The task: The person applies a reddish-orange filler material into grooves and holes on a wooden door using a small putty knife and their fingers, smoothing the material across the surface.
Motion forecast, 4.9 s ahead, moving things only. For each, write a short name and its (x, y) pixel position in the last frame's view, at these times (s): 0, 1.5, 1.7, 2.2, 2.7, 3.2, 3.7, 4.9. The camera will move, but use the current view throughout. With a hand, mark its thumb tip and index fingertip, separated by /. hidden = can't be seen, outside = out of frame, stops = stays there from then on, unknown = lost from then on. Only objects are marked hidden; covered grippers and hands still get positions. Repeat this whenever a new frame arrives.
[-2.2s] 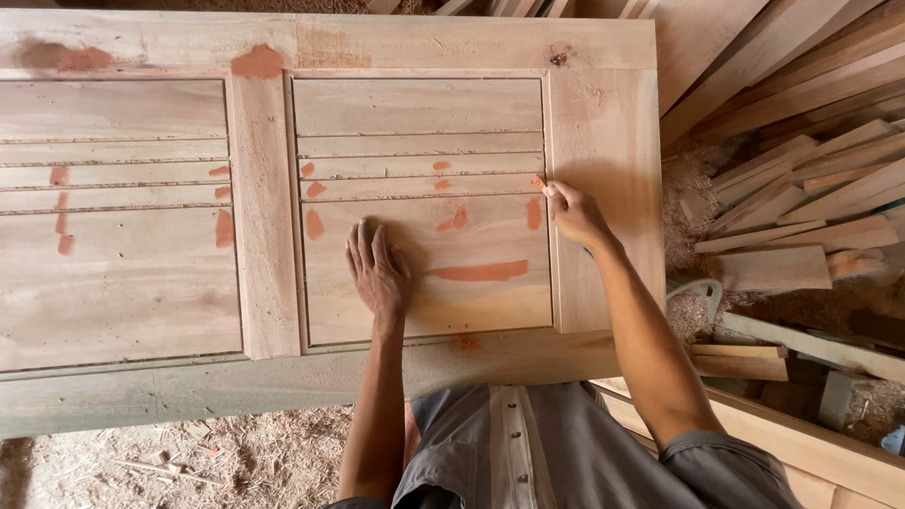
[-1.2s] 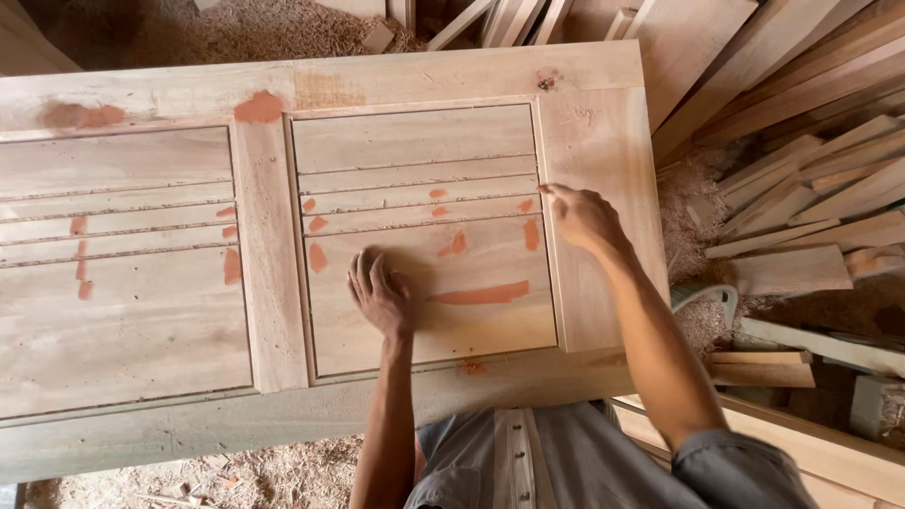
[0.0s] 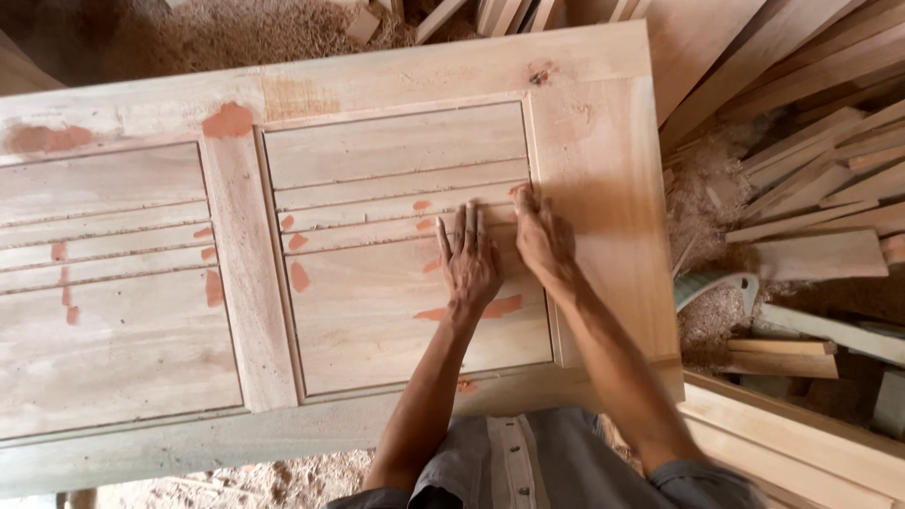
small putty knife with blue and black handle: (536, 226) (718, 293) (768, 298) (795, 278) (669, 156) (563, 105) (592, 80) (681, 74)
left hand: (491, 240)/(476, 207) (537, 110)/(529, 81) (492, 71)/(470, 50) (449, 53)/(419, 35) (494, 100)/(440, 76) (450, 131)/(410, 113) (447, 131)/(409, 109) (454, 124)/(414, 104)
right hand: (522, 206)/(518, 193) (733, 273)/(704, 283) (791, 271)/(764, 272) (819, 250)/(794, 247) (675, 122)/(650, 144) (556, 103)/(552, 73) (579, 80)/(541, 78) (661, 78)/(640, 80)

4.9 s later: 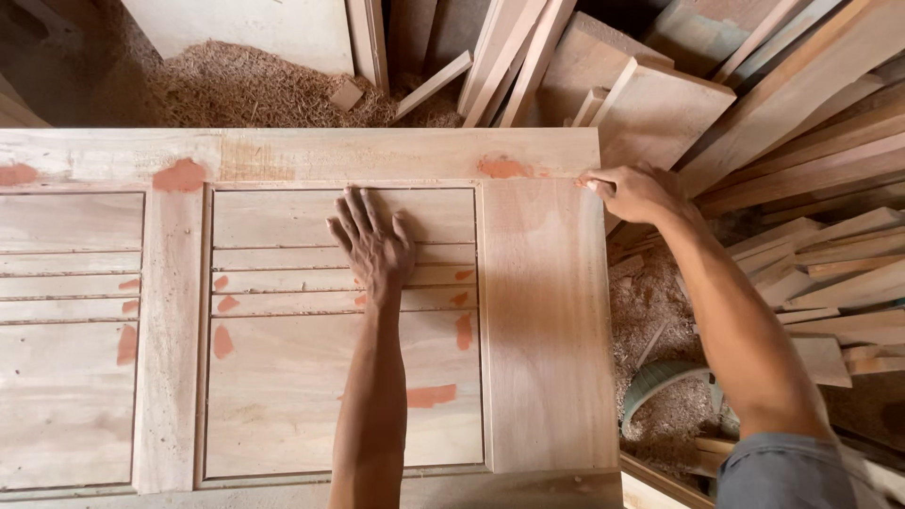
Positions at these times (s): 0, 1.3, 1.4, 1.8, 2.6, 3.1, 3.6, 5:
small putty knife with blue and black handle: (622, 188) (601, 174) (613, 169) (609, 174) (643, 176) (585, 190) (558, 114) (579, 115)
right hand: (603, 190)/(585, 187) (579, 172)/(553, 178) (592, 168)/(564, 171) (587, 167)/(571, 173) (619, 170)/(613, 175) (569, 195)/(565, 191) (566, 142)/(572, 141) (576, 158)/(586, 150)

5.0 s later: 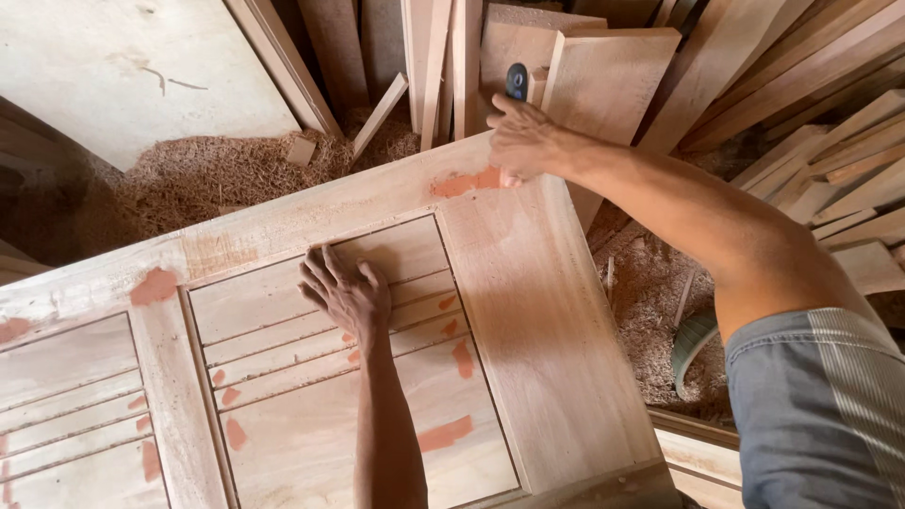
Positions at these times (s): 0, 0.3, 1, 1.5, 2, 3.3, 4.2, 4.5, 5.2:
small putty knife with blue and black handle: (515, 124) (529, 123) (550, 119) (593, 109) (579, 213) (554, 166) (587, 463) (638, 501) outside
left hand: (359, 262)/(319, 246) (361, 262)/(320, 245) (363, 264)/(324, 246) (360, 268)/(321, 251) (358, 266)/(320, 249) (355, 268)/(315, 249) (359, 258)/(316, 239) (329, 349)/(327, 337) outside
right hand: (525, 165)/(531, 155) (540, 155)/(548, 148) (554, 154)/(557, 145) (548, 124)/(557, 118) (562, 202)/(553, 202) (532, 184)/(542, 196) (570, 447)/(556, 440) (631, 490)/(623, 498) outside

